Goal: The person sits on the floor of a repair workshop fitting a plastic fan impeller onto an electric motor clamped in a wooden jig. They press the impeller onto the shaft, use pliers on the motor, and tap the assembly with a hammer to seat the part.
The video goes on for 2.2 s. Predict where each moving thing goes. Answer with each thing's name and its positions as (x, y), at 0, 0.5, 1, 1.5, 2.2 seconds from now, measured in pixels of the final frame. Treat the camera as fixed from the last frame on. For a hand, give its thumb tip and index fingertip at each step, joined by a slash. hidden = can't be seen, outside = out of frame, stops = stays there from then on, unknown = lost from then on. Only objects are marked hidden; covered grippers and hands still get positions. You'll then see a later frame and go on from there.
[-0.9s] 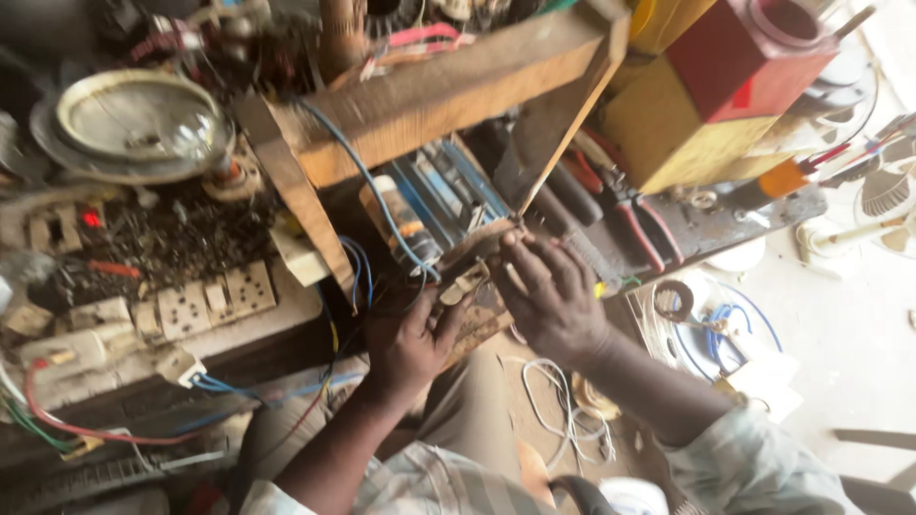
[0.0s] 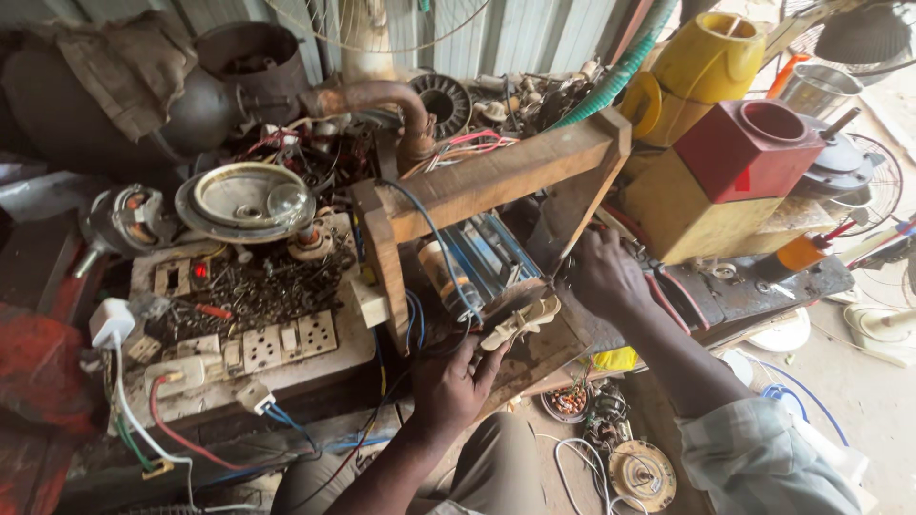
hammer with dark handle: hidden (585, 272) (593, 273) (679, 308) (577, 347)
right hand: (571, 266)/(582, 237) (608, 266)/(598, 241) (602, 268)/(609, 243) (665, 362)/(681, 324) (588, 412)/(587, 344)

